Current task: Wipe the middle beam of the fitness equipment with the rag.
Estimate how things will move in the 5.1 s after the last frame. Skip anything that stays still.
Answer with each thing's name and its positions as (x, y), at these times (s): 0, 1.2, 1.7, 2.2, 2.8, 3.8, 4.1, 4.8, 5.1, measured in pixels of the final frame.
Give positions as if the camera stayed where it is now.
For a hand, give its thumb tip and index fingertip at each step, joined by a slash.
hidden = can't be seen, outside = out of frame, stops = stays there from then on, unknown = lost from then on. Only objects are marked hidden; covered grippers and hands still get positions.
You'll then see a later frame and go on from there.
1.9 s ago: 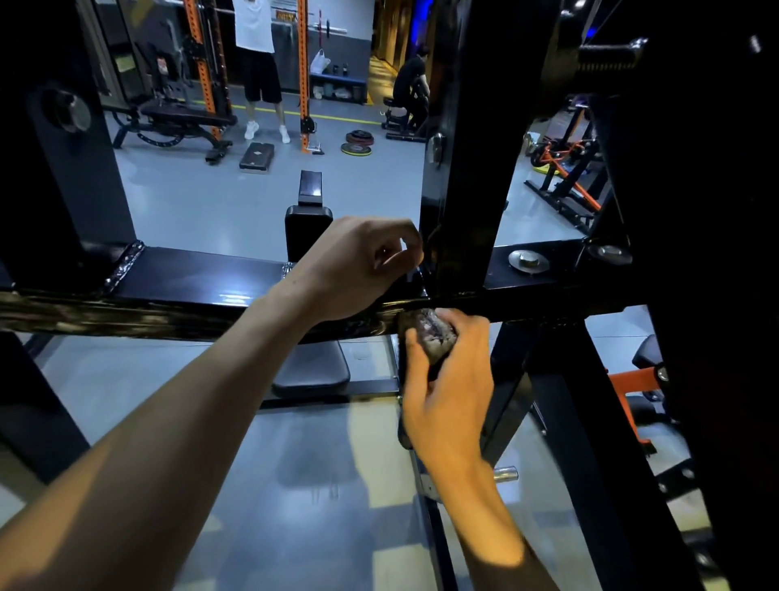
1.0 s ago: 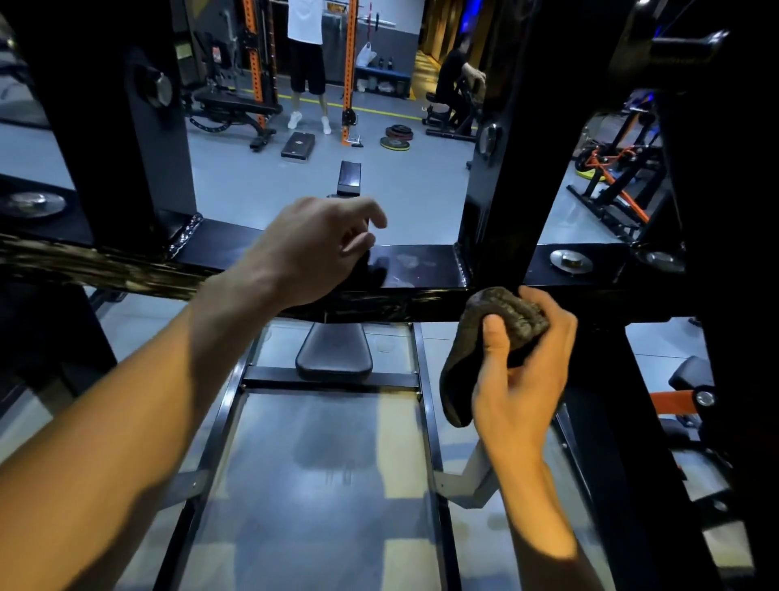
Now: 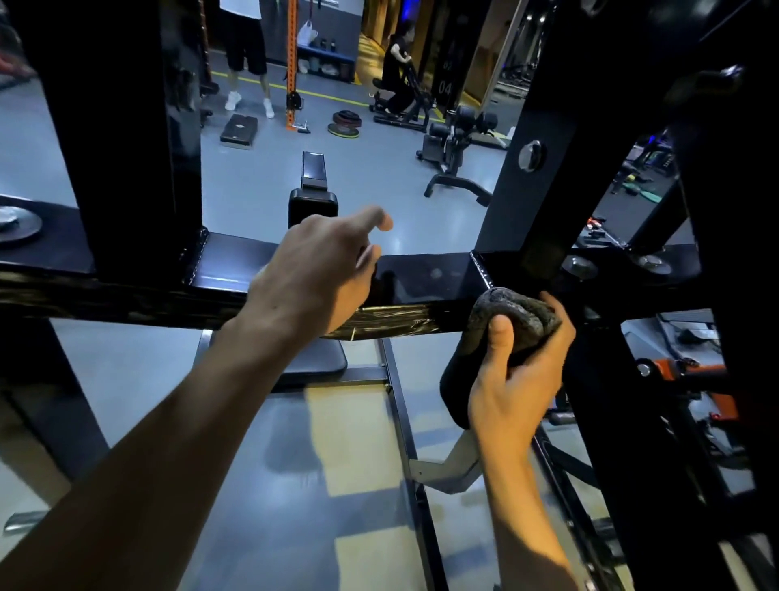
dark gray rag: (497, 338) (447, 334) (451, 340) (434, 339) (456, 359) (370, 360) (438, 351) (398, 339) (367, 373)
left hand: (373, 245)/(387, 217) (375, 234)/(379, 213) (367, 205)/(370, 226) (362, 180)/(364, 219) (375, 198)/(375, 226) (375, 200)/(376, 228) (372, 200)/(373, 232) (376, 195)/(373, 234) (375, 191)/(370, 233)
right hand: (505, 313)/(538, 295) (438, 315)/(460, 311) (435, 305)/(463, 318) (407, 303)/(442, 311) (452, 339)/(468, 335) (364, 356)/(376, 342) (440, 335)/(449, 338) (393, 324)/(406, 319) (364, 358)/(378, 358)

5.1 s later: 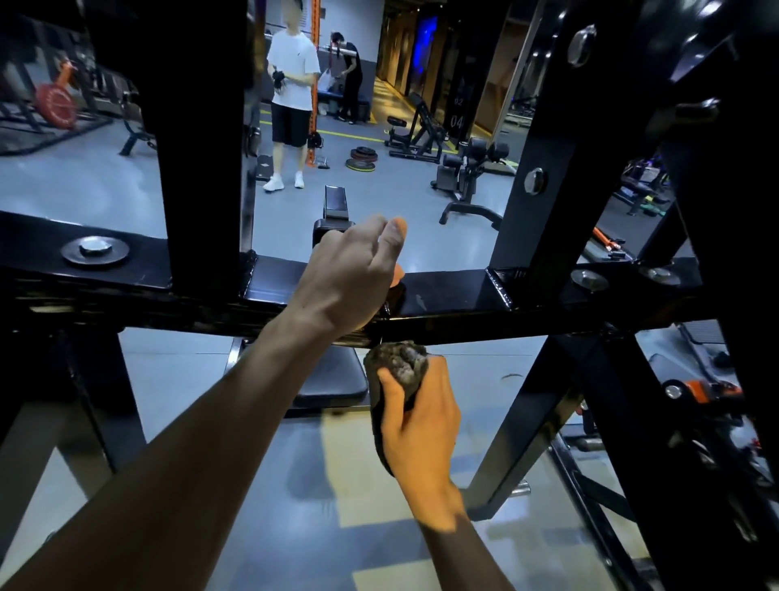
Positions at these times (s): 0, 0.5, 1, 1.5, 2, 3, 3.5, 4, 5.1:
dark gray rag: (394, 378) (385, 370) (393, 342) (467, 331) (404, 316) (328, 404) (195, 441) (16, 491) (50, 406)
left hand: (401, 216)/(395, 252) (398, 212)/(391, 251) (395, 205)/(388, 252) (392, 201)/(391, 239) (238, 248)/(280, 236) (311, 505)/(292, 444) unknown
right hand: (391, 364)/(403, 364) (380, 347)/(391, 350) (392, 318)/(400, 319) (458, 255)/(476, 274) (397, 251)/(429, 264) (402, 333)/(367, 336) unknown

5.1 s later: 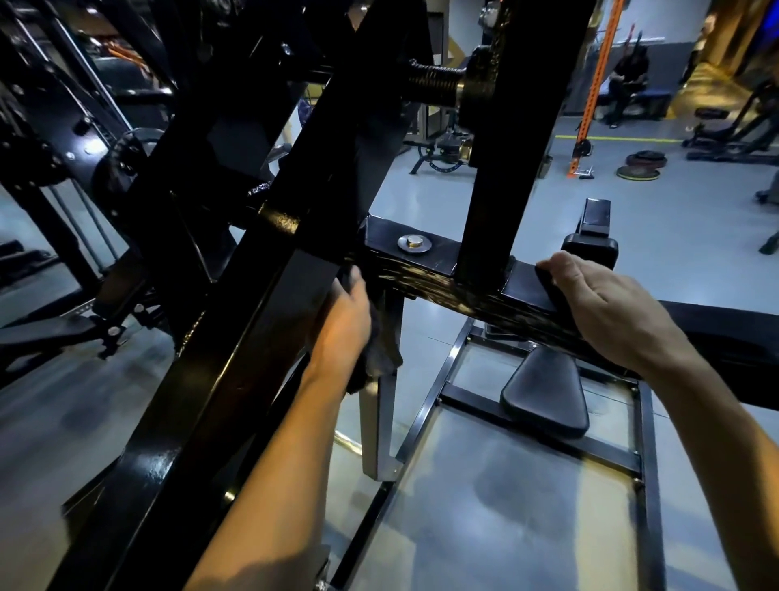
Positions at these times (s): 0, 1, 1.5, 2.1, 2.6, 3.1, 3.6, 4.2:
dark gray rag: (372, 335) (412, 343) (402, 340) (378, 295) (404, 286) (393, 255) (452, 229) (395, 337)
left hand: (357, 270)/(326, 265) (401, 293)/(378, 286) (387, 280)/(361, 277) (370, 241)/(362, 254) (398, 266)/(384, 250) (399, 245)/(394, 228) (427, 237)/(438, 229) (397, 288)/(387, 286)

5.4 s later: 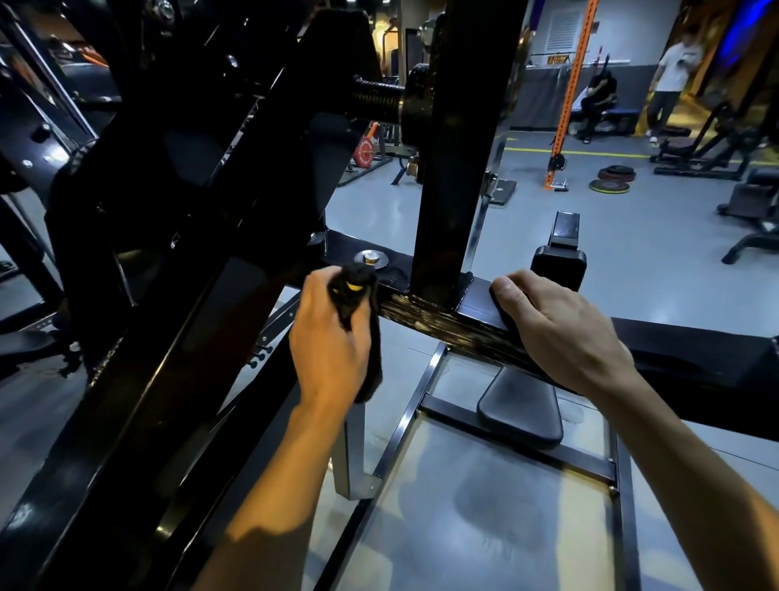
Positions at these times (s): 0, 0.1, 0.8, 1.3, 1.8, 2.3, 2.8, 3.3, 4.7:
dark gray rag: (360, 314) (372, 320) (378, 329) (417, 344) (393, 347) (392, 344) (396, 301) (408, 360) (417, 360)
left hand: (367, 295)/(347, 277) (379, 298)/(362, 282) (384, 307)/(368, 296) (423, 350)/(414, 338) (407, 325)/(391, 310) (413, 324)/(404, 294) (392, 304)/(395, 285) (422, 330)/(408, 320) (438, 325)/(423, 320)

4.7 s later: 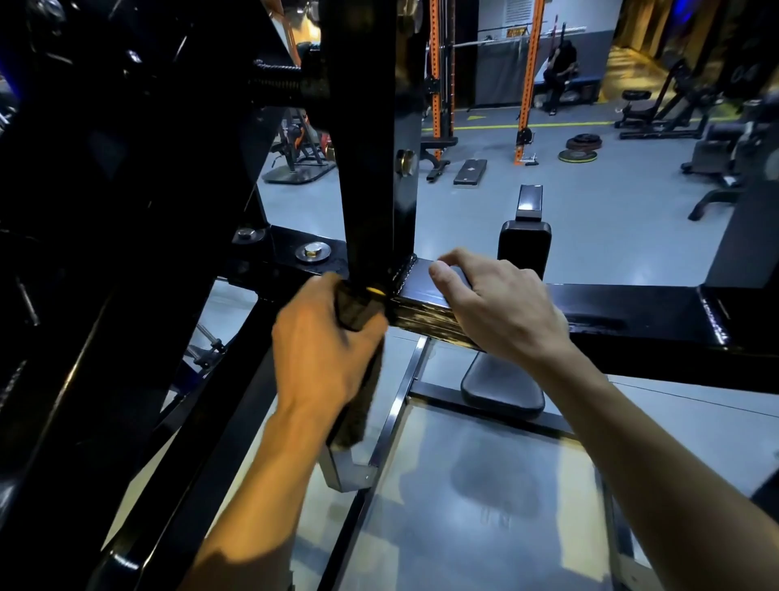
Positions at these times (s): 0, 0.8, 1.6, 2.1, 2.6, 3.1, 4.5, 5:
dark gray rag: (360, 347) (375, 353) (402, 362) (417, 354) (420, 342) (430, 340) (528, 369) (508, 366)
left hand: (379, 309)/(362, 306) (388, 305)/(370, 312) (414, 310)/(397, 308) (434, 309)/(411, 308) (440, 315)/(417, 313) (446, 320)/(425, 317) (541, 349)/(526, 347) (519, 351)/(498, 337)
right hand: (437, 261)/(434, 269) (438, 258)/(437, 272) (446, 254)/(460, 293) (468, 226)/(436, 268) (572, 227)/(539, 268) (572, 229)/(541, 274) (575, 230)/(548, 274) (571, 237)/(550, 277)

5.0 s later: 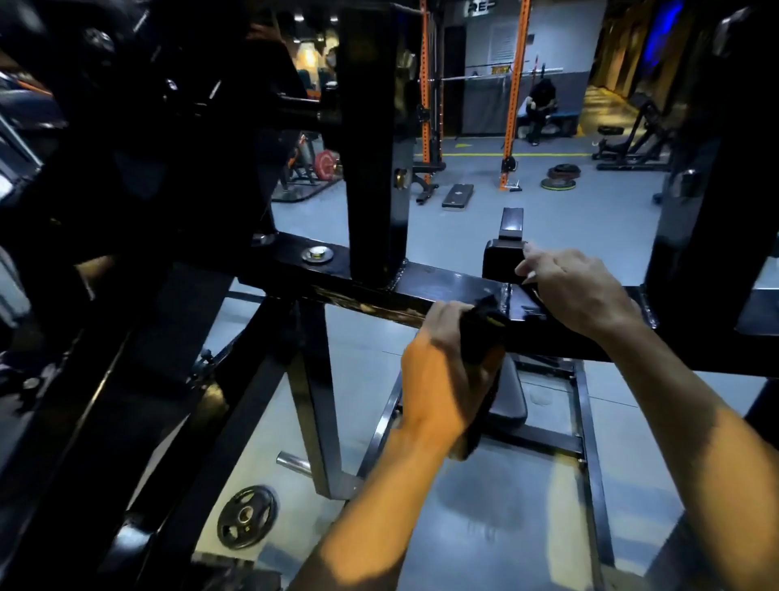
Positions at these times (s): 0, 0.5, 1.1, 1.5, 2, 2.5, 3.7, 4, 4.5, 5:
dark gray rag: (482, 347) (300, 353) (303, 331) (315, 333) (336, 340) (355, 349) (404, 363) (385, 363) (433, 376) (474, 389)
left hand: (491, 335)/(473, 323) (277, 314)/(271, 321) (305, 304)/(293, 301) (320, 306)/(303, 300) (338, 313)/(323, 311) (354, 317)/(346, 317) (409, 333)/(396, 326) (383, 317)/(369, 322) (438, 336)/(420, 337) (486, 345)/(458, 351)
right hand: (533, 242)/(519, 278) (518, 247)/(515, 273) (518, 244)/(506, 262) (517, 245)/(506, 262) (515, 243)/(507, 270) (519, 245)/(506, 267) (518, 242)/(522, 278) (514, 241)/(522, 277) (518, 245)/(521, 267) (518, 245)/(521, 276)

